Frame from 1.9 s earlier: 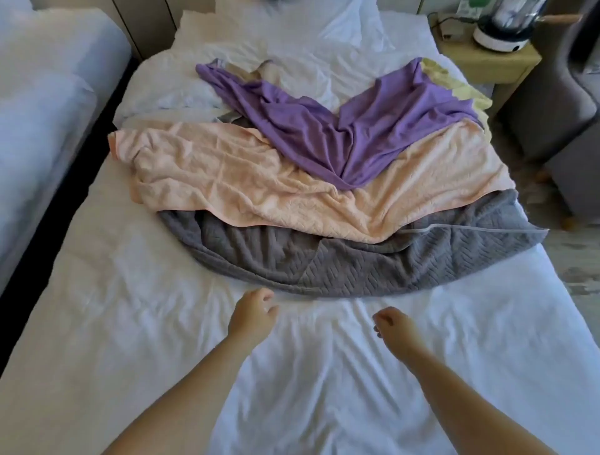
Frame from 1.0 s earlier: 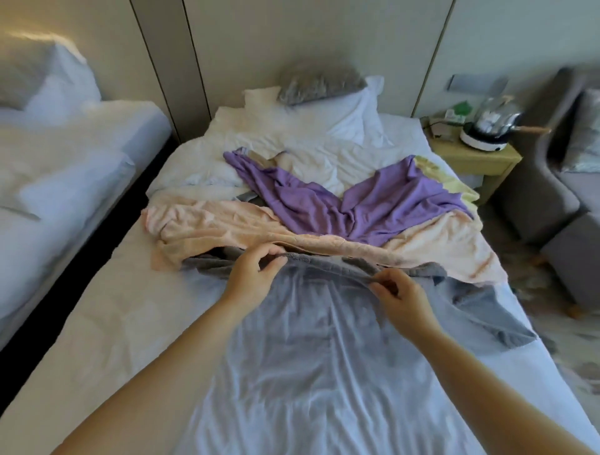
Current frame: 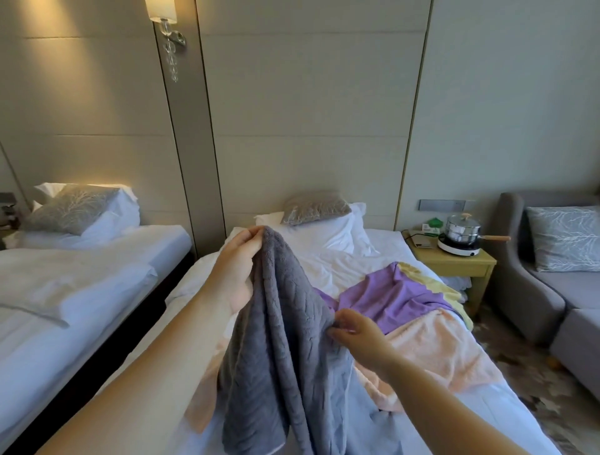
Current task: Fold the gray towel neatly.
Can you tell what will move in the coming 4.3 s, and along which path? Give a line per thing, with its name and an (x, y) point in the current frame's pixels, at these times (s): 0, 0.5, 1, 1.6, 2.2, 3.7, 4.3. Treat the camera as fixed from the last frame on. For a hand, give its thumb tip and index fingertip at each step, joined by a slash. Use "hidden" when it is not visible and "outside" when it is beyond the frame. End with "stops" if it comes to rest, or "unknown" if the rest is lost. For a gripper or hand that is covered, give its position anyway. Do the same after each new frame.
gray towel: (291, 352) (328, 374) (306, 361) (312, 388) (296, 386) (306, 335) (300, 325)
left hand: (264, 231)/(275, 230) (325, 295)/(330, 292) (306, 265)/(315, 263) (316, 298)/(327, 291) (308, 292)/(307, 282) (337, 249)/(328, 240) (288, 189)/(292, 193)
right hand: (329, 331)/(329, 329) (335, 287)/(333, 286) (354, 300)/(348, 314) (334, 294)/(322, 287) (319, 303)/(315, 303) (335, 236)/(325, 232) (354, 257)/(342, 252)

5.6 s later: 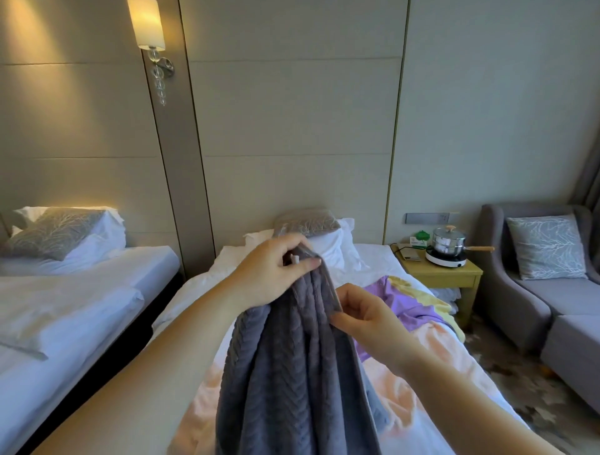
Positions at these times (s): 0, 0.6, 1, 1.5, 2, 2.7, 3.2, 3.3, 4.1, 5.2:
gray towel: (295, 366) (300, 359) (331, 386) (340, 406) (314, 391) (320, 377) (322, 399) (321, 396) (321, 397) (318, 366)
left hand: (320, 259)/(316, 263) (254, 259)/(240, 240) (328, 297)/(334, 300) (364, 318)/(357, 336) (317, 264)/(306, 286) (307, 308)/(306, 293) (320, 292)/(323, 291) (319, 296)/(321, 293) (324, 320)/(325, 299) (324, 251)/(333, 255)
right hand: (328, 316)/(328, 315) (342, 285)/(333, 291) (342, 318)/(336, 295) (360, 306)/(354, 295) (334, 330)/(339, 323) (328, 268)/(326, 268) (346, 316)/(351, 318) (356, 316)/(357, 321) (350, 298)/(353, 294) (334, 275)/(337, 276)

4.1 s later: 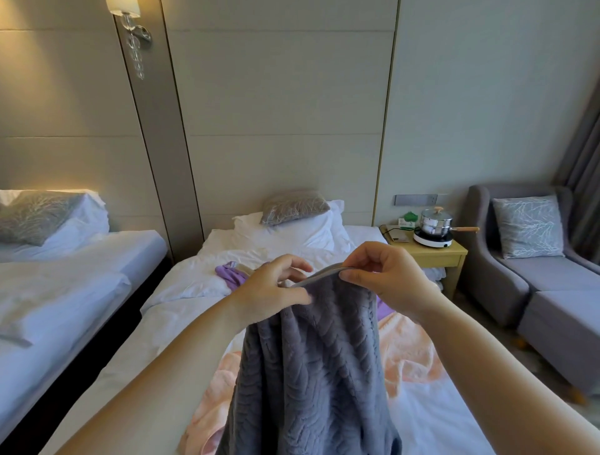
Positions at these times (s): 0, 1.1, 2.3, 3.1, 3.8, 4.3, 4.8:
gray towel: (311, 371) (308, 341) (296, 334) (294, 346) (290, 331) (311, 351) (294, 324)
left hand: (314, 295)/(315, 275) (314, 226)/(324, 230) (268, 197)/(277, 192) (306, 231)/(292, 239) (253, 194)/(252, 204) (333, 266)/(320, 269) (248, 180)/(243, 192)
right hand: (341, 274)/(344, 270) (325, 250)/(328, 251) (326, 284)/(322, 274) (321, 275)/(324, 275) (330, 283)/(342, 289) (327, 262)/(324, 262) (348, 282)/(351, 285)

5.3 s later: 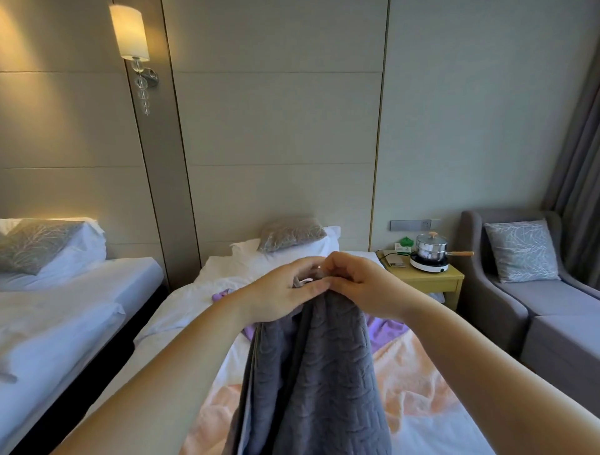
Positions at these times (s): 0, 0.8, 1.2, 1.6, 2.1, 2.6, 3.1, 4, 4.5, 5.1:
gray towel: (309, 375) (289, 336) (310, 343) outside outside (282, 376) (309, 274) (326, 400) (293, 434) outside
left hand: (331, 282)/(340, 266) (260, 229)/(259, 238) (263, 228)/(257, 228) (224, 431)/(219, 433) outside (259, 322)/(259, 320) (268, 246)/(269, 244) (244, 435)/(251, 431) outside outside
right hand: (322, 279)/(322, 281) (365, 287)/(364, 290) (374, 235)/(366, 228) (349, 448)/outside outside (338, 328)/(336, 330) (356, 264)/(354, 266) (315, 447)/(319, 427) outside outside

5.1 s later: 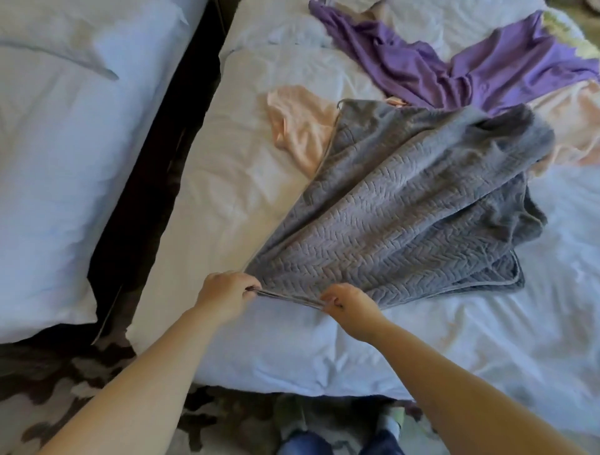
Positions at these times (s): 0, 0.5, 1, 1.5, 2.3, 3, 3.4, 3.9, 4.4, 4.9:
gray towel: (398, 206) (408, 209) (418, 210) (455, 230) (456, 239) (456, 187) (491, 159) (483, 161) (479, 159) (482, 174)
left hand: (255, 289)/(261, 285) (363, 276)/(362, 267) (467, 283)/(462, 273) (535, 342)/(531, 325) (533, 278)/(525, 270) (519, 139)/(517, 127) (526, 126)/(521, 110) (521, 112)/(518, 109) (532, 106)/(528, 96) (551, 176)/(546, 160)
right hand: (325, 303)/(321, 297) (463, 286)/(461, 283) (509, 264)/(514, 267) outside outside (552, 147)/(545, 155) (588, 112)/(576, 108) (584, 119)/(580, 125) (594, 104)/outside (568, 197)/(572, 203)

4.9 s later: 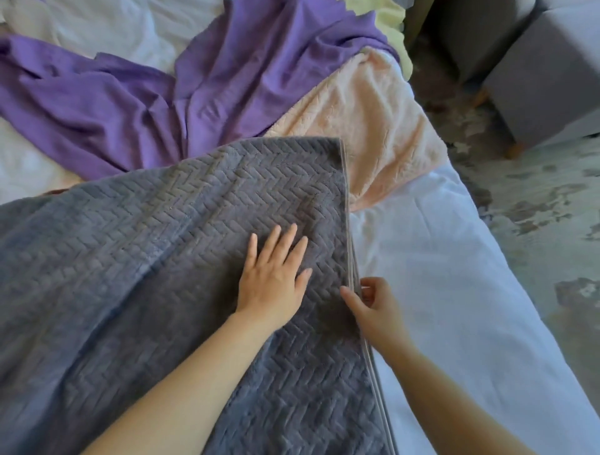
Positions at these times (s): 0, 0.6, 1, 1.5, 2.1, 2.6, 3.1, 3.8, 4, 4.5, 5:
gray towel: (192, 310) (185, 382) (175, 445) outside outside outside outside outside outside (145, 399) (95, 334)
left hand: (307, 264)/(302, 230) (321, 386)/(313, 343) outside outside outside outside outside outside outside outside outside
right hand: (342, 286)/(357, 285) (374, 412)/(382, 417) outside outside outside outside outside outside outside (13, 343)/(25, 321) (7, 249)/(13, 211)

